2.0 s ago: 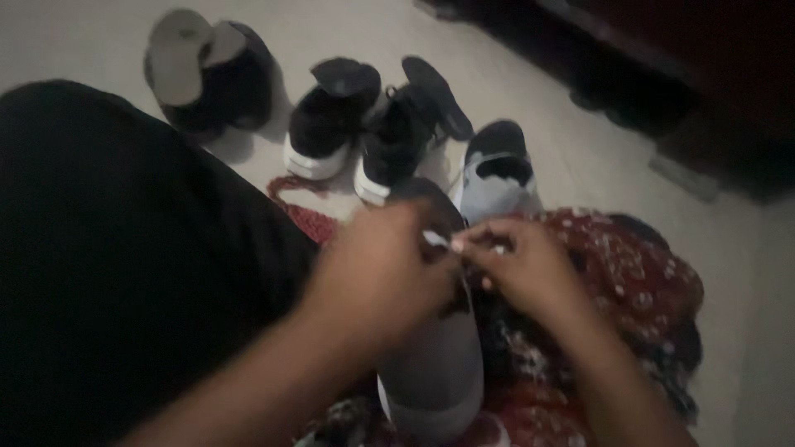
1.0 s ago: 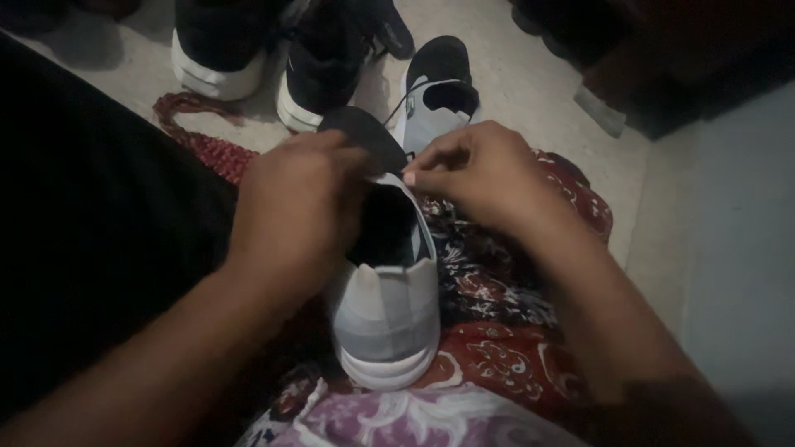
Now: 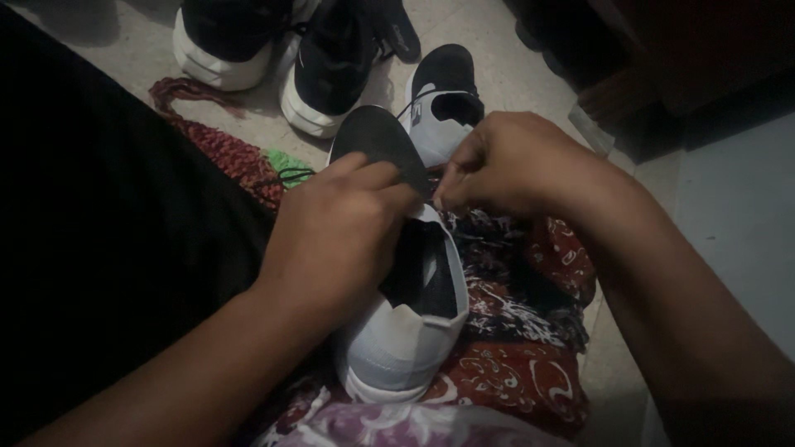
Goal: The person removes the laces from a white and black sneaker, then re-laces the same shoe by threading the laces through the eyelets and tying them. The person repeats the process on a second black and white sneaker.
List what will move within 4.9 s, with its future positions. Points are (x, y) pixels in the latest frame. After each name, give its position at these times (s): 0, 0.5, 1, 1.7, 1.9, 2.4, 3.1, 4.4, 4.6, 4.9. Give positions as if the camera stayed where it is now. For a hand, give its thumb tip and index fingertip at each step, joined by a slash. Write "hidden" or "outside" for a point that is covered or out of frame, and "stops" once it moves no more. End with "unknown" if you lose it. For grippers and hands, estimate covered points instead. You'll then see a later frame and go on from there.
white and black sneaker: (404, 263) (404, 264) (399, 264) (393, 260) (391, 258) (390, 255) (395, 259) (392, 258) (391, 257) (388, 264)
black shoelace: (288, 178) (292, 175) (291, 176) (288, 172) (286, 171) hidden hidden (401, 172) (397, 173) (396, 177)
left hand: (388, 218)/(402, 216) (391, 216)/(405, 211) (392, 211)/(399, 212) (384, 203)/(394, 201) (378, 198)/(387, 192) (369, 213)/(359, 169) (374, 224)/(373, 190) (358, 203)/(365, 175) (356, 209)/(367, 182) (356, 201)/(368, 187)
right hand: (440, 198)/(446, 192) (431, 207)/(430, 209) (430, 206)/(416, 206) (427, 202)/(415, 189) (424, 200)/(413, 187) (409, 190)/(400, 178) (404, 189)/(407, 176) (400, 199)/(396, 188) (395, 200)/(394, 188) (392, 201)/(391, 191)

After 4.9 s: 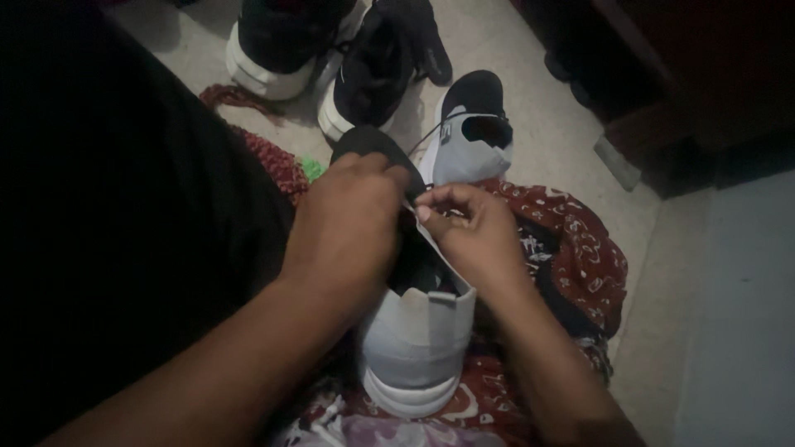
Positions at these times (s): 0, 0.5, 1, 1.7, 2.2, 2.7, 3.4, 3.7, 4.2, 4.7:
white and black sneaker: (412, 273) (404, 268) (392, 266) (397, 259) (406, 263) (430, 252) (430, 251) (394, 260) (462, 270) (399, 291)
black shoelace: (425, 190) (445, 182) (437, 180) (401, 143) (431, 163) (528, 141) (464, 157) (434, 165) (383, 177) (359, 196)
left hand: (387, 210)/(399, 197) (388, 206)/(413, 173) (392, 154)/(402, 183) (346, 47)/(363, 59) (425, 41)/(416, 48) (404, 191)/(421, 186) (410, 181)/(429, 175) (412, 171)/(450, 169) (459, 261)/(487, 230) (350, 181)/(353, 190)
right hand: (419, 213)/(418, 203) (416, 208)/(416, 202) (417, 202)/(416, 192) (436, 209)/(473, 170) (464, 124)/(438, 139) outside/(787, 24) (437, 169)/(445, 167) (463, 178)/(471, 204) (485, 222)/(483, 244) (469, 255)/(473, 284)

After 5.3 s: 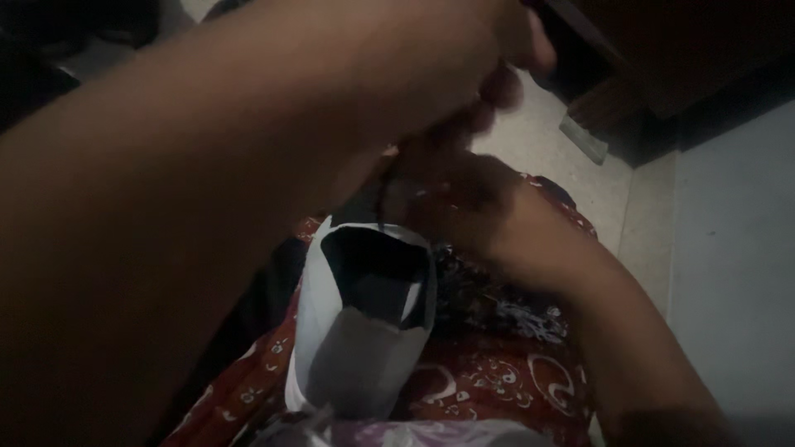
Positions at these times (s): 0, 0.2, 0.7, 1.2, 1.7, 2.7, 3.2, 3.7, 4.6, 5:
black shoelace: (383, 199) (363, 117) (345, 133) (345, 133) (348, 140) (318, 196) (327, 210) (337, 210) (353, 213) (355, 209)
left hand: (395, 15)/(418, 50) (348, 2)/(370, 27) (341, 107)/(342, 82) (324, 121)/(327, 115) (360, 137)/(355, 116) (309, 199)/(316, 182) (322, 201)/(330, 195) (321, 204)/(334, 197) (341, 215)/(359, 207) (343, 215)/(355, 205)
right hand: (412, 213)/(396, 181) (377, 156)/(360, 178) (391, 127)/(389, 163) (377, 147)/(362, 165) (364, 141)/(356, 150) (382, 270)/(354, 193) (396, 241)/(375, 212) (399, 238)/(378, 215) (395, 237)/(377, 210) (392, 234)/(378, 209)

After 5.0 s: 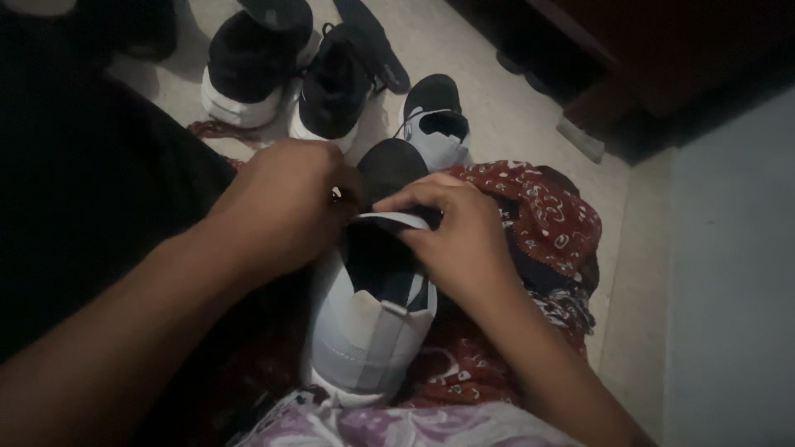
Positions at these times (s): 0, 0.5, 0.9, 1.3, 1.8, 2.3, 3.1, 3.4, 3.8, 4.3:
white and black sneaker: (373, 279) (378, 272) (379, 267) (380, 269) (380, 269) (380, 269) (388, 261) (382, 264) (391, 263) (393, 264)
black shoelace: (358, 209) (362, 205) (367, 201) (366, 203) (366, 204) (372, 203) (363, 187) (357, 177) (352, 176) (383, 212)
left hand: (346, 215)/(357, 206) (351, 210)/(361, 202) (355, 210)/(361, 208) (355, 211)/(363, 207) (352, 209)/(360, 208) (346, 207)/(347, 211) (364, 202)/(357, 210) (371, 197)/(371, 206) (366, 209)/(361, 212) (379, 219)/(372, 212)
right hand: (395, 233)/(380, 209) (400, 234)/(384, 206) (400, 234)/(386, 209) (399, 231)/(384, 205) (393, 233)/(384, 205) (421, 243)/(383, 201) (428, 243)/(399, 194) (440, 253)/(398, 200) (440, 253)/(393, 211) (435, 255)/(395, 225)

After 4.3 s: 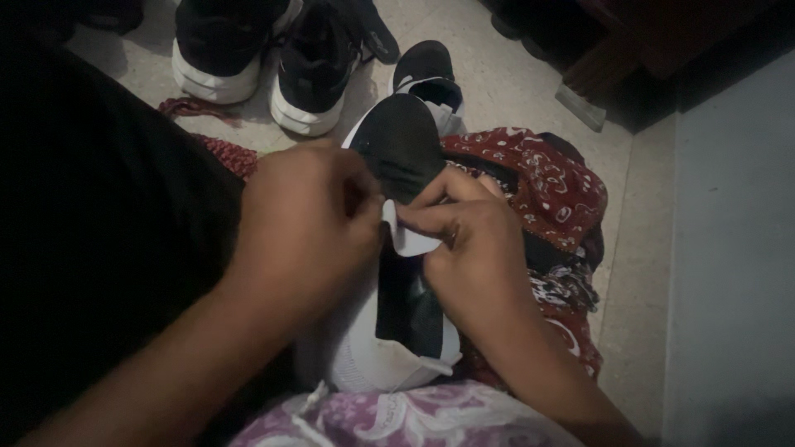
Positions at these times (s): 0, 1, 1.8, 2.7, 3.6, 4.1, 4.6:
white and black sneaker: (391, 255) (385, 263) (388, 262) (396, 265) (356, 284) (356, 270) (345, 255)
black shoelace: (379, 199) (369, 167) (374, 185) (524, 111) (440, 61) (323, 159) (319, 159)
left hand: (375, 206)/(367, 198) (370, 199)/(372, 195) (361, 202)/(356, 188) (369, 210)/(362, 206) (369, 204)/(378, 172) (327, 146)/(306, 159) (292, 135)/(275, 160)
right hand: (436, 243)/(392, 212) (403, 191)/(411, 186) (393, 204)/(386, 184) (674, 44)/(662, 47) (454, 28)/(464, 30) (419, 223)/(424, 179) (439, 212)/(433, 237)

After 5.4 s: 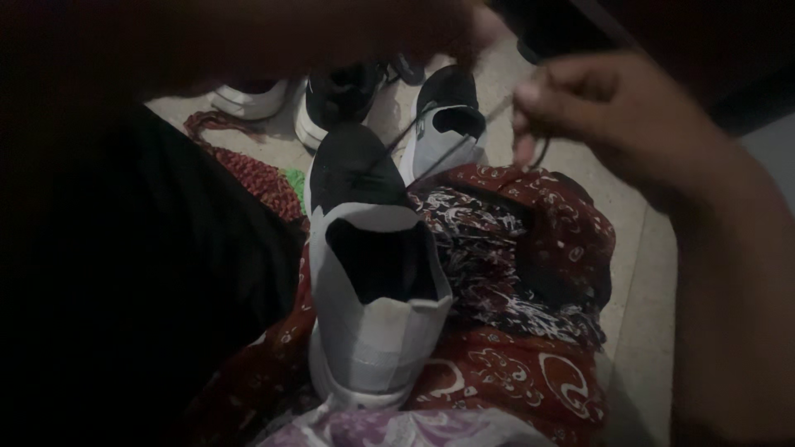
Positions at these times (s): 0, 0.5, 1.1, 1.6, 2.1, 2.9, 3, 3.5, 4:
white and black sneaker: (369, 267) (369, 267) (369, 267) (379, 269) (364, 277) (354, 269) (349, 272) (370, 256) (360, 250)
black shoelace: (453, 137) (435, 94) (430, 93) (463, 91) (457, 106) (401, 173) (398, 190) (419, 188) (406, 154)
left hand: (379, 115)/(342, 113) (389, 145)/(372, 137) (357, 130)/(357, 123) (358, 161)/(379, 156) (411, 150)/(396, 175) (396, 187)/(399, 191) (401, 181)/(397, 182) (429, 155)/(415, 171) (388, 132)/(373, 142)
right hand: (529, 103)/(524, 134) outside (476, 72)/(467, 61) outside/(545, 11) outside/(547, 5) (416, 173)/(414, 147) (427, 181)/(432, 177) (405, 216)/(389, 195) (430, 175)/(448, 125)

